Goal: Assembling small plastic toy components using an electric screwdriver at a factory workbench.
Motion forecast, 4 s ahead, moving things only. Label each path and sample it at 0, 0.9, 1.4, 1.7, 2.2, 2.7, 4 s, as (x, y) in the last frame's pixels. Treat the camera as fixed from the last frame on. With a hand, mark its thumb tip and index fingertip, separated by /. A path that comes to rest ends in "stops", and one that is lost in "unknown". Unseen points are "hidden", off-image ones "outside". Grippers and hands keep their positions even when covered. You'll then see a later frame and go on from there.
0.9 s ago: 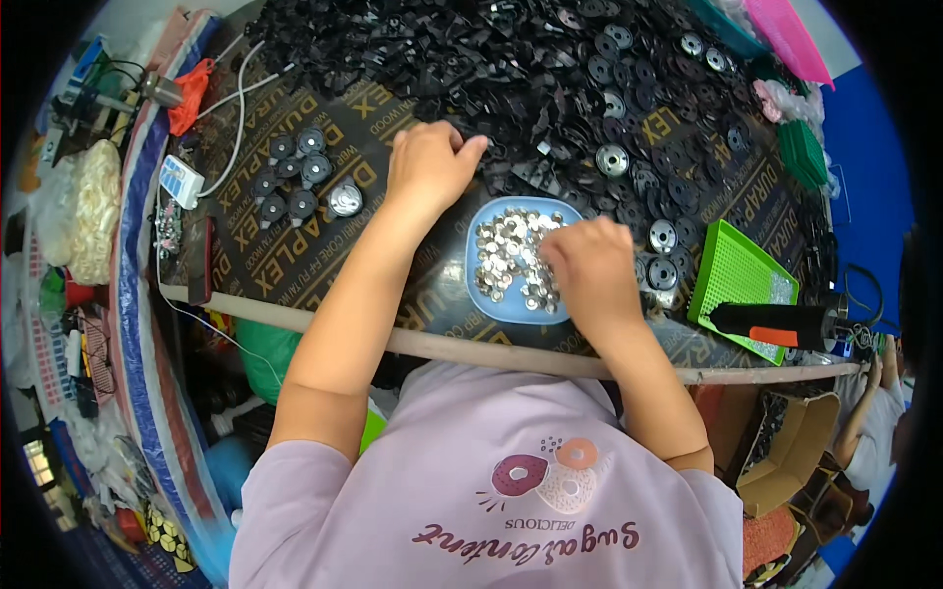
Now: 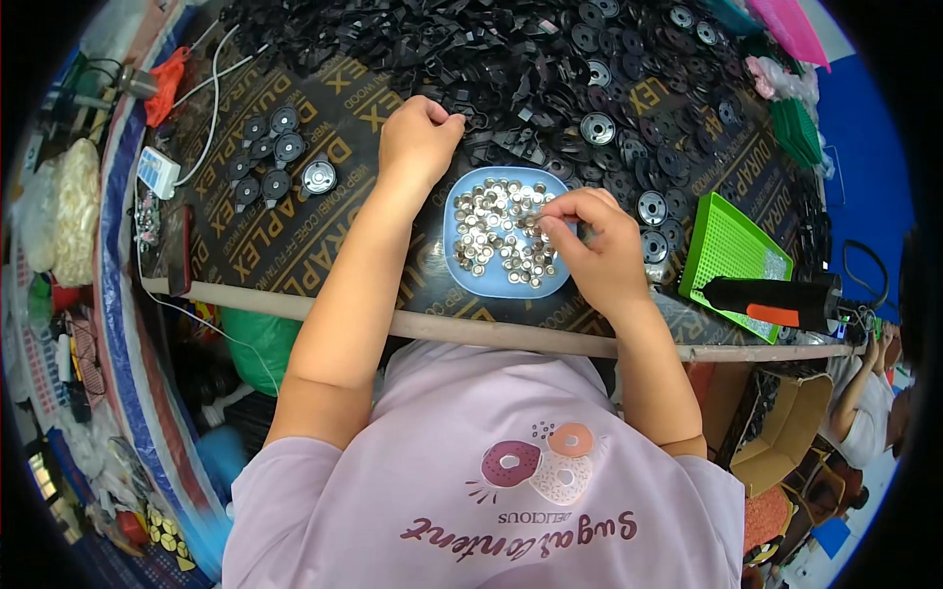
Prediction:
small silver metal cap: hidden (559, 232) (573, 212) (565, 210) (549, 200) hidden hidden
black plastic toy piece: hidden hidden (421, 119) (504, 161) (542, 188) (512, 200) (543, 213)
left hand: (461, 117)/(440, 124) (484, 161)/(480, 156) (440, 121)/(426, 117) (493, 158)/(496, 135) (545, 205)/(546, 167) (515, 212)/(512, 185) (536, 227)/(546, 174)
right hand: (545, 228)/(549, 219) (558, 236)/(565, 233) (586, 214)/(571, 208) (580, 210)/(568, 207) (557, 205)/(567, 205) (536, 219)/(558, 221) (560, 239)/(582, 180)

